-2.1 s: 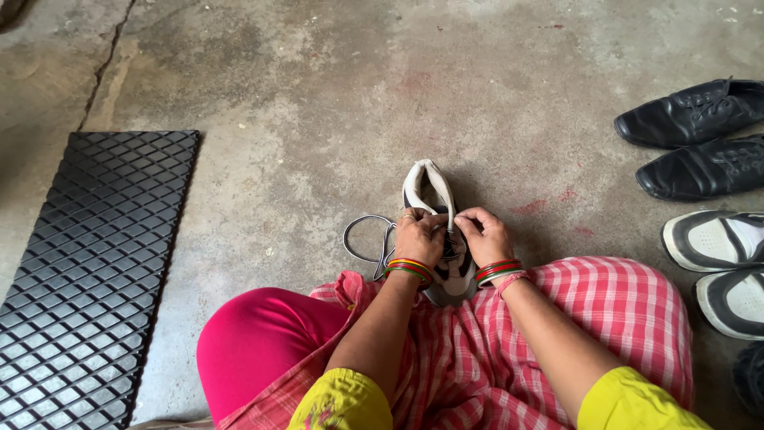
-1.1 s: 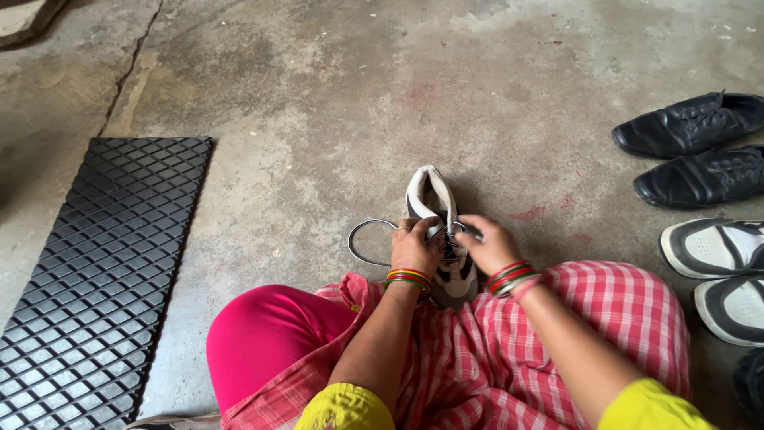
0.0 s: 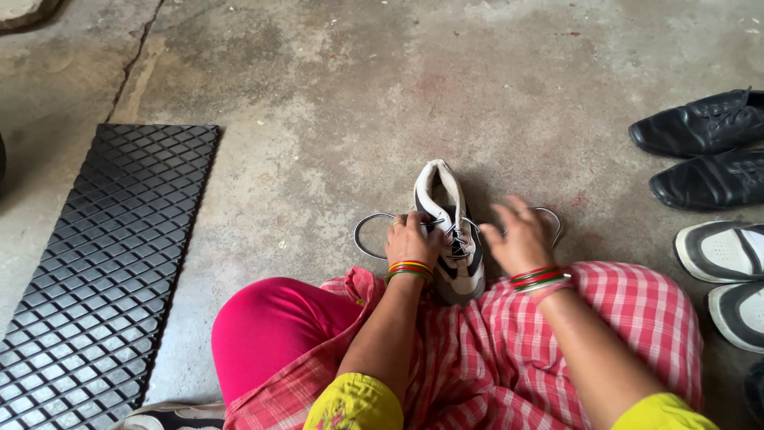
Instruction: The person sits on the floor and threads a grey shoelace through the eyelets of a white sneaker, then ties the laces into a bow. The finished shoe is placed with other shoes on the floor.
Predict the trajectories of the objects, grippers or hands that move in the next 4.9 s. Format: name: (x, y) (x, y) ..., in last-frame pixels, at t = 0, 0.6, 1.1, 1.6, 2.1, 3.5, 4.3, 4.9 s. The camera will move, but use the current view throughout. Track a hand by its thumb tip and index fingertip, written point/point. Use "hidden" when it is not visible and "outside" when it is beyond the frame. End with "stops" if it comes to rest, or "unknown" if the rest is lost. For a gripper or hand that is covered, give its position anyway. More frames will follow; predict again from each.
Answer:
grey shoelace: (457, 233) (459, 229) (469, 230) (525, 214) (483, 230) (477, 199) (466, 220) (455, 219)
left hand: (440, 234)/(423, 219) (424, 220)/(417, 218) (450, 228)/(446, 211) (527, 228)/(504, 230) (504, 174)/(494, 199) (399, 142)/(425, 141) (481, 248)/(462, 206) (445, 230)/(438, 227)
right hand: (484, 225)/(496, 207) (481, 222)/(481, 219) (516, 218)/(512, 233) (564, 204)/(546, 222) (454, 283)/(450, 244) (499, 215)/(491, 212) (468, 218)/(467, 207) (479, 215)/(466, 214)

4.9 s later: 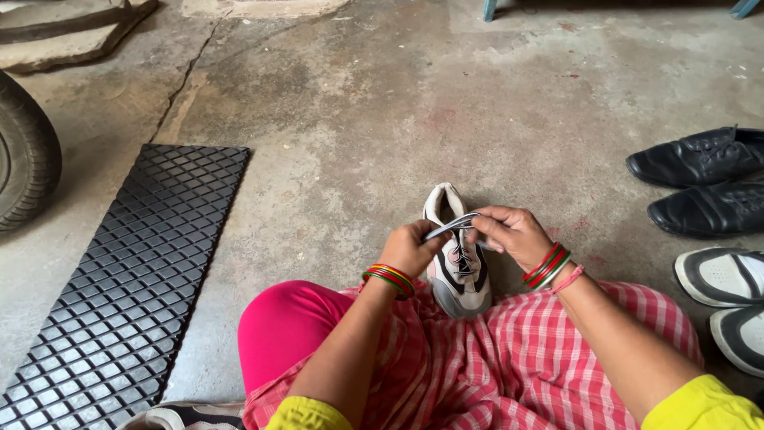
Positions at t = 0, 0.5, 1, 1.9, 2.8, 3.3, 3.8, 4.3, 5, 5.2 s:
grey shoelace: (455, 227) (465, 240) (474, 229) (456, 241) (454, 238) (456, 244) (464, 241) (472, 234) (463, 243) (462, 244)
left hand: (445, 237)/(440, 235) (446, 244)/(458, 224) (472, 213)/(472, 208) (428, 241)/(427, 229) (430, 240)/(425, 232) (440, 253)/(461, 231) (442, 260)/(456, 232) stops
right hand: (476, 222)/(465, 222) (491, 230)/(479, 226) (500, 219)/(485, 216) (494, 237)/(487, 228) (475, 238)/(480, 234) (476, 240)/(478, 228) (501, 240)/(503, 251) (567, 175)/(546, 182) (519, 248)/(511, 240) (501, 252)/(497, 244)

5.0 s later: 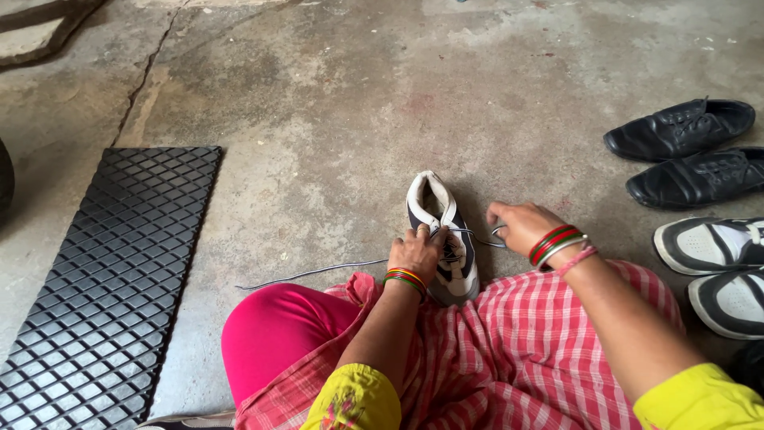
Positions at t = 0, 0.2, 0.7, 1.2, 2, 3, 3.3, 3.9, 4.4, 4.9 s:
grey shoelace: (451, 234) (450, 234) (450, 234) (451, 234) (450, 234) (452, 224) (450, 229) (437, 223) (415, 210) (434, 226)
left hand: (432, 251)/(444, 224) (431, 253)/(444, 226) (430, 255)/(445, 226) (431, 252)/(444, 225) (432, 252)/(446, 226) (435, 253)/(449, 227) (433, 256)/(447, 227) (384, 185)/(379, 198) (331, 145)/(343, 161) (396, 210)/(400, 202)
right hand: (507, 236)/(499, 228) (489, 241)/(485, 232) (473, 230)/(473, 227) (472, 235)/(472, 229) (479, 242)/(474, 240) (461, 218)/(458, 216) (460, 221)/(456, 220) (452, 225)/(453, 221) stops

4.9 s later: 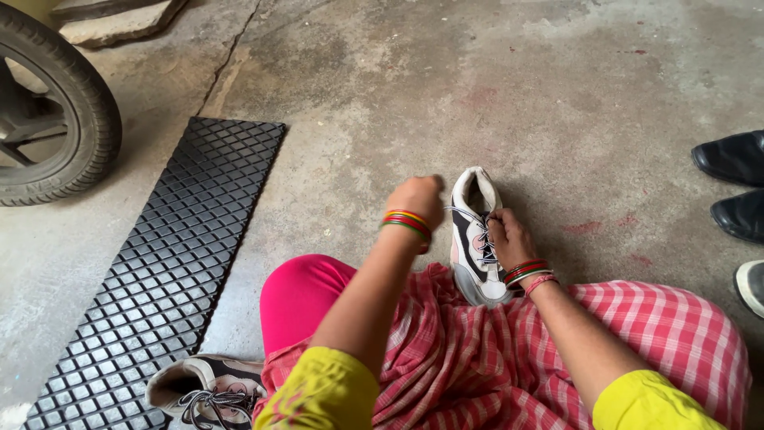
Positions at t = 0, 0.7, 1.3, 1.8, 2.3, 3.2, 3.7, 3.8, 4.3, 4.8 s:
grey shoelace: (475, 220) (467, 218) (457, 211) (462, 226) (463, 228) (483, 218) (476, 225) (472, 225) (478, 232) (478, 231)
left hand: (437, 199)/(442, 191) (443, 228)/(439, 240) (376, 185)/(381, 191) (412, 194)/(414, 197) (425, 232)/(439, 225) (478, 217)/(477, 208) (449, 208)/(450, 202) (433, 205)/(435, 199) (460, 227)/(468, 221) (455, 221)/(459, 218)

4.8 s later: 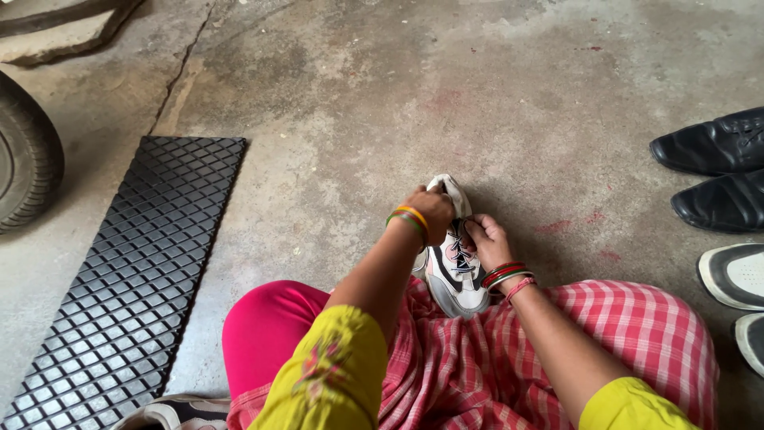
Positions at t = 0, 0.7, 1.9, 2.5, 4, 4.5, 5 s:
left hand: (433, 228)/(437, 224) (436, 224)/(438, 217) (443, 228)/(448, 209) (446, 232)/(441, 222) (452, 230)/(449, 221) (452, 233)/(449, 226) (450, 236)/(449, 229)
right hand: (469, 223)/(463, 223) (464, 222)/(460, 223) (462, 230)/(456, 228) stops

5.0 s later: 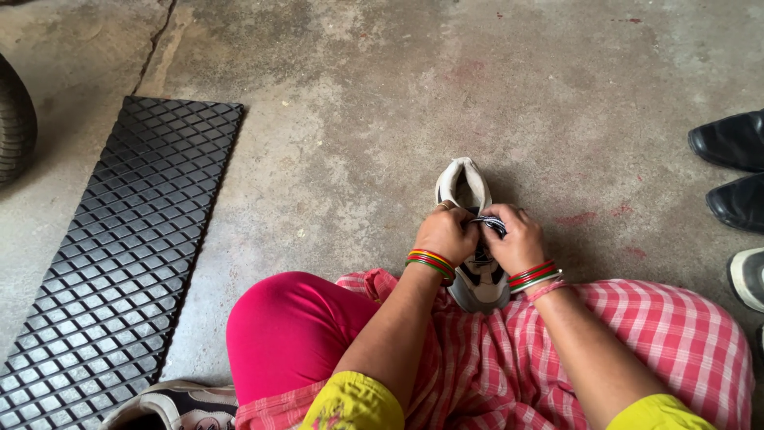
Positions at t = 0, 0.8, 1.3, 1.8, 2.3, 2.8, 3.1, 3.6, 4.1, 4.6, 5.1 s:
left hand: (472, 225)/(470, 216) (479, 211)/(480, 217) (472, 217)/(477, 219) (470, 217)/(472, 215) (451, 211)/(447, 208) (470, 218)/(466, 210) (468, 213)/(463, 210) (476, 216)/(472, 227) (469, 218)/(462, 220) (483, 212)/(472, 209) (472, 210)/(467, 203)
right hand: (486, 222)/(487, 210) (491, 222)/(498, 203) (491, 223)/(501, 211) (491, 223)/(498, 219) (507, 224)/(516, 223) (491, 229)/(497, 218) (496, 229)/(500, 223) (501, 221)/(506, 231) (509, 221)/(512, 232) (499, 228)/(506, 235) (500, 228)/(509, 234)

